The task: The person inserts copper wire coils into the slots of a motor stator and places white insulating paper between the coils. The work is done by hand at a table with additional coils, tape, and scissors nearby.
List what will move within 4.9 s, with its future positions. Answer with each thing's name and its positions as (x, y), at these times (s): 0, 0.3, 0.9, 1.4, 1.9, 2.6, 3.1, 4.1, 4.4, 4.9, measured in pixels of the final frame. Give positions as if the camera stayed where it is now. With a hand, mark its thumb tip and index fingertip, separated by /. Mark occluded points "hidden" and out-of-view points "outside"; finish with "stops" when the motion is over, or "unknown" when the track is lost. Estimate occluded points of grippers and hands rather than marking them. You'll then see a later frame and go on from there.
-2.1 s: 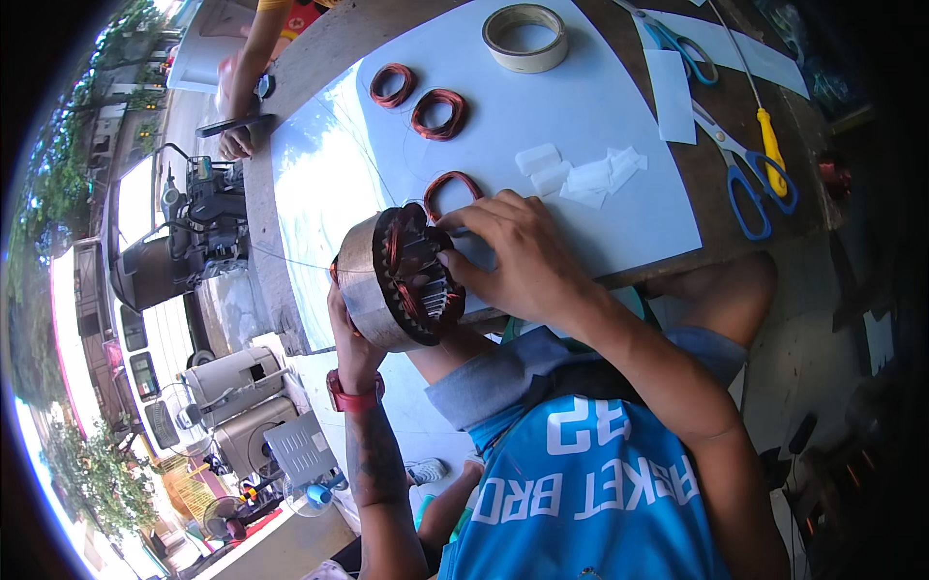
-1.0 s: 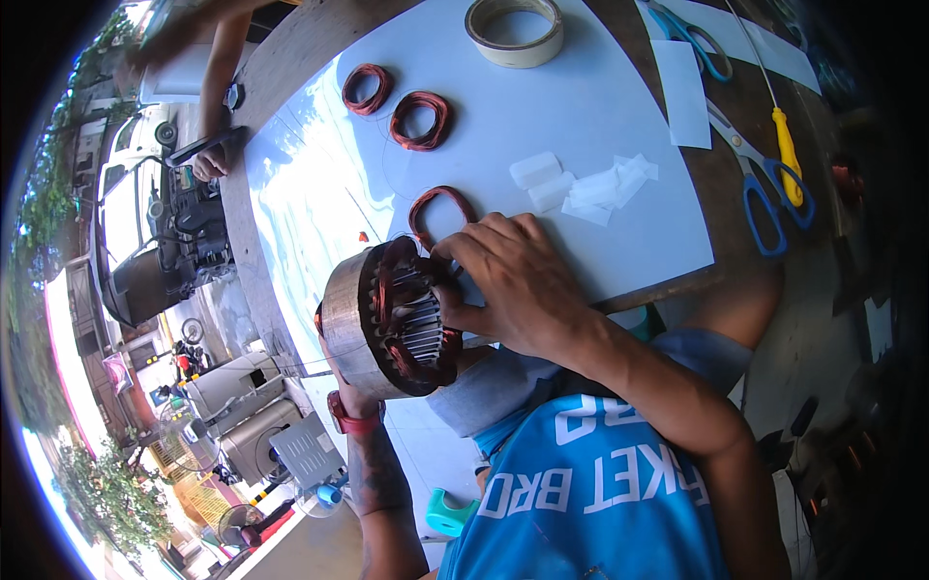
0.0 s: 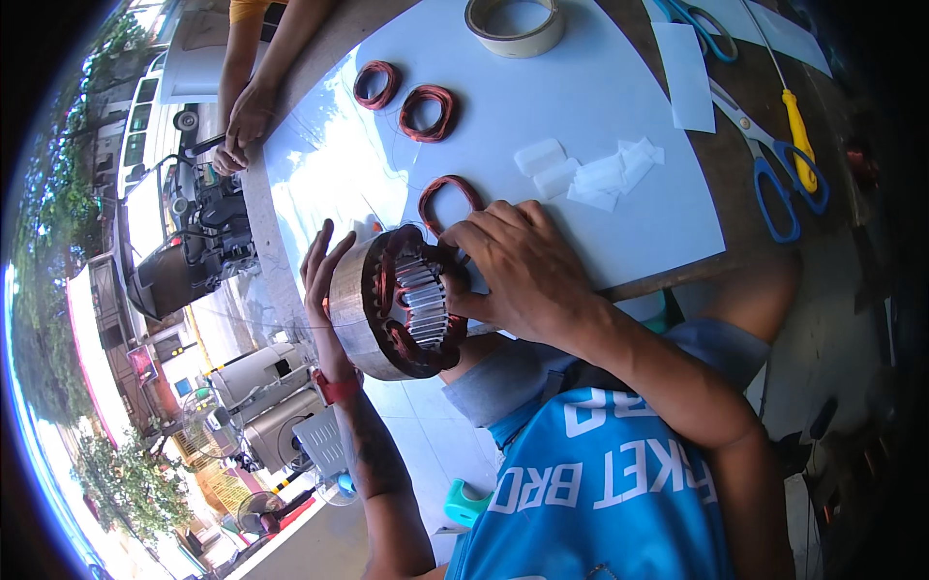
motor stator with copper windings: (396, 303) (401, 302) (402, 303) (411, 301) (409, 302) (410, 302) (418, 302) (411, 304) (415, 304) (419, 302)
narrow white insulating strip: hidden hidden (467, 250) (467, 250) (467, 250) (468, 243) (454, 276) (446, 278) stops
left hand: (381, 285)/(345, 234) (418, 301)/(388, 233) (403, 295)/(402, 248) (418, 288)/(403, 243) (414, 290)/(397, 234) (416, 299)/(400, 244) (408, 311)/(399, 258) (436, 296)/(389, 222) (415, 285)/(394, 225) (400, 285)/(397, 242)
right hand: (455, 298)/(452, 241) (455, 290)/(459, 243) (473, 286)/(473, 242) (466, 284)/(465, 237) (467, 281)/(471, 232) (474, 276)/(469, 236) (481, 292)/(473, 269) (475, 280)/(468, 262) (474, 287)/(465, 266) (471, 289)/(459, 270)

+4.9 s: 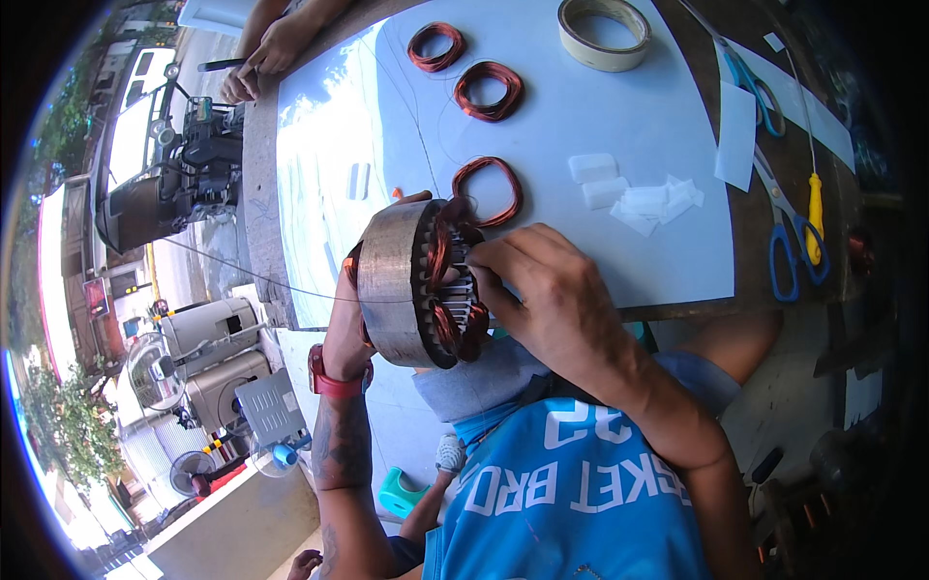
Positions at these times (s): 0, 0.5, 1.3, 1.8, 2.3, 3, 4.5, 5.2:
left hand: (407, 260)/(408, 214) (421, 273)/(409, 227) (405, 271)/(398, 229) (415, 320)/(377, 249) (407, 306)/(383, 242) (422, 304)/(416, 242) (316, 186)/(426, 208) (306, 188)/(425, 193)
right hand: (487, 280)/(481, 258) (503, 294)/(487, 259) (495, 282)/(486, 254) (466, 264)/(470, 221) (462, 267)/(466, 227) (485, 276)/(485, 239) (472, 167)/(451, 147) (471, 255)/(471, 203)

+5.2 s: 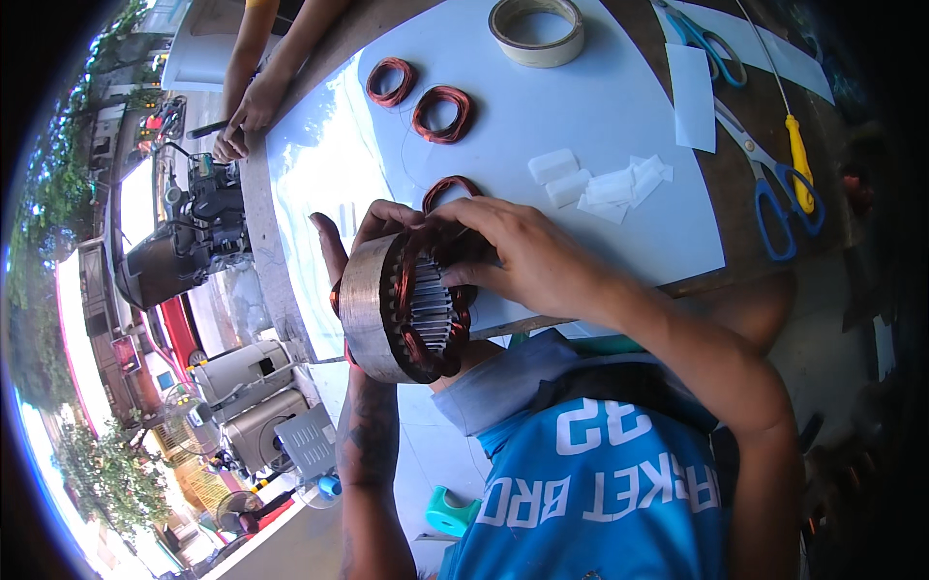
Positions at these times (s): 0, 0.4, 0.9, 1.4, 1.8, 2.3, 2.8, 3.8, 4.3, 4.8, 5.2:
narrow white insulating strip: hidden hidden hidden hidden hidden hidden hidden hidden (484, 297) (447, 293) hidden
small curled white paper piece: (552, 165) (552, 165) (552, 165) (552, 165) (552, 165) (552, 165) (547, 159) (341, 347) hidden hidden hidden
small curled white paper piece: (568, 187) (568, 187) (568, 187) (568, 187) (568, 187) (568, 187) (548, 179) hidden hidden hidden hidden
left hand: (296, 236)/(398, 223) (315, 235)/(410, 227) (347, 375)/(354, 321) (423, 389)/(397, 325) (358, 419)/(331, 310) (358, 357)/(330, 262) (328, 442)/(276, 367) (333, 365)/(323, 345) (394, 333)/(384, 317) (394, 351)/(383, 319) (367, 327)/(364, 310)
right hand: (454, 272)/(446, 223) (448, 281)/(445, 226) (514, 306)/(457, 265) (503, 295)/(444, 266) (511, 320)/(462, 292) (520, 298)/(501, 270) (555, 159)/(547, 145) (549, 300)/(543, 254) (516, 304)/(497, 279) (485, 314)/(451, 288) (523, 291)/(498, 264)

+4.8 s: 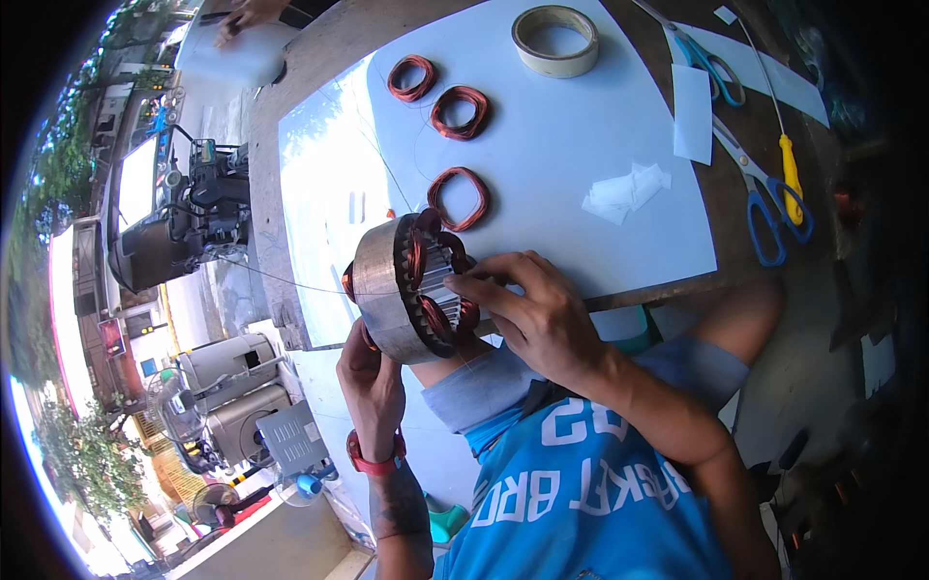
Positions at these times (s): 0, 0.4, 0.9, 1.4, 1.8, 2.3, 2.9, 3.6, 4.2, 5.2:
narrow white insulating strip: (451, 283) hidden hidden hidden (581, 313) (511, 435) (587, 274) hidden hidden hidden
small curled white paper piece: hidden hidden (372, 251) (344, 247) (356, 221) (490, 454) hidden hidden hidden hidden
left hand: (394, 338)/(384, 307) (368, 314)/(365, 298) (380, 259)/(363, 255) (369, 413)/(364, 405) (353, 219)/(344, 203) (467, 455)/(439, 445) (341, 319)/(307, 299) (383, 312)/(367, 291) (405, 326)/(364, 296) (353, 360)/(317, 330)
right hand: (486, 306)/(457, 276) (525, 285)/(504, 257) (555, 261)/(547, 249) (522, 392)/(506, 360) (595, 324)/(581, 309) (518, 457)/(508, 432) (585, 291)/(589, 274) (568, 290)/(571, 275) (483, 310)/(466, 259) (485, 219)/(474, 209)

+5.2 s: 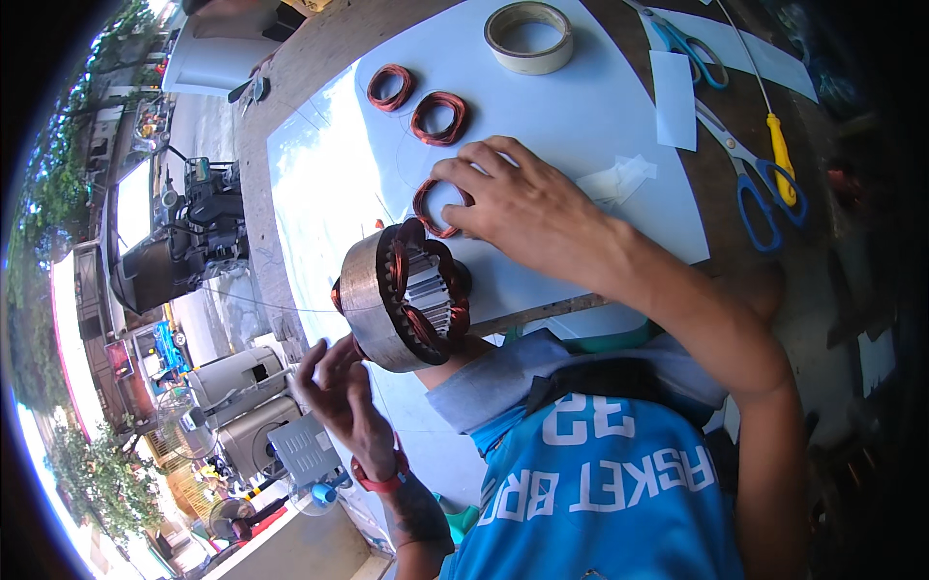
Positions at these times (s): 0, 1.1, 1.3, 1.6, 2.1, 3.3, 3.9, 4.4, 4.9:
large thin copper coil: (441, 207) (477, 216) (481, 218) (492, 223) (489, 215) (496, 208) (499, 205) stops
left hand: (352, 369)/(315, 343) (463, 200)/(434, 150) (458, 203)/(440, 144) (470, 211)/(463, 170) (464, 200)/(458, 178) (471, 197)/(473, 166) (481, 187)/(479, 164) (481, 177)/(470, 175) (481, 174)/(470, 167)
right hand: (471, 223)/(460, 214) (516, 196)/(506, 165) (515, 138)/(453, 138) (498, 151)/(461, 151) (501, 138)/(508, 124) (488, 130)/(485, 124) (503, 158)/(476, 143) (513, 166)/(509, 159) (511, 129)/(497, 118)

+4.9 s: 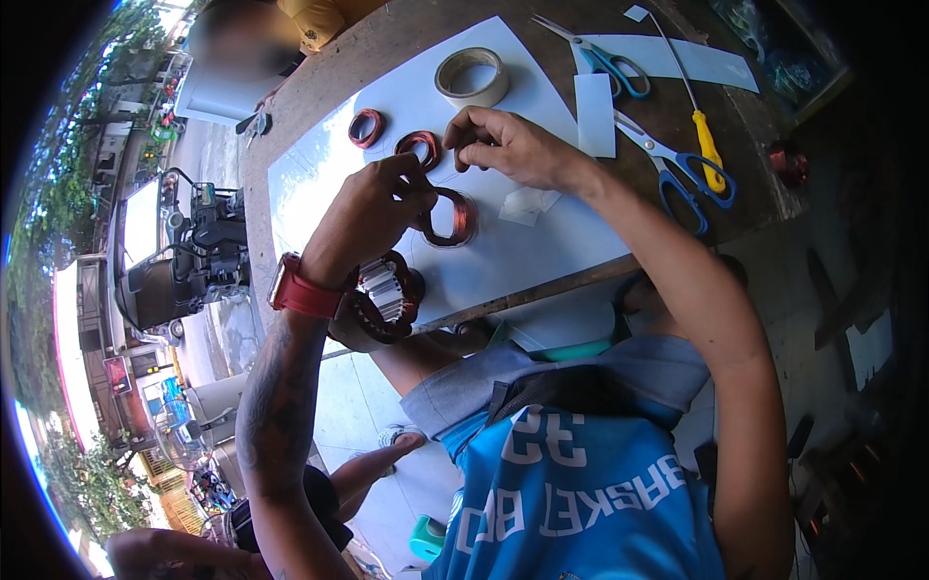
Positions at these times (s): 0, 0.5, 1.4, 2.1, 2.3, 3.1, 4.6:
large thin copper coil: (444, 216) (444, 218) (444, 212) (439, 211) (439, 213) (448, 209) (462, 252)
thick copper coil: (418, 151) (418, 151) (466, 108) stops
roll of masking tape: (472, 78) (472, 78) (513, 45) stops
left hand: (429, 196)/(423, 192) (429, 198)/(422, 193) (422, 193)/(416, 192) (421, 191)/(414, 191) (423, 194)/(416, 190) (437, 202)/(415, 177) (429, 258)/(442, 203)
right hand: (453, 158)/(444, 150) (465, 149)/(460, 120) (491, 125)/(452, 110) (476, 184)/(479, 165) (474, 134)/(476, 121) (433, 235)/(456, 222) (467, 251)/(460, 250)

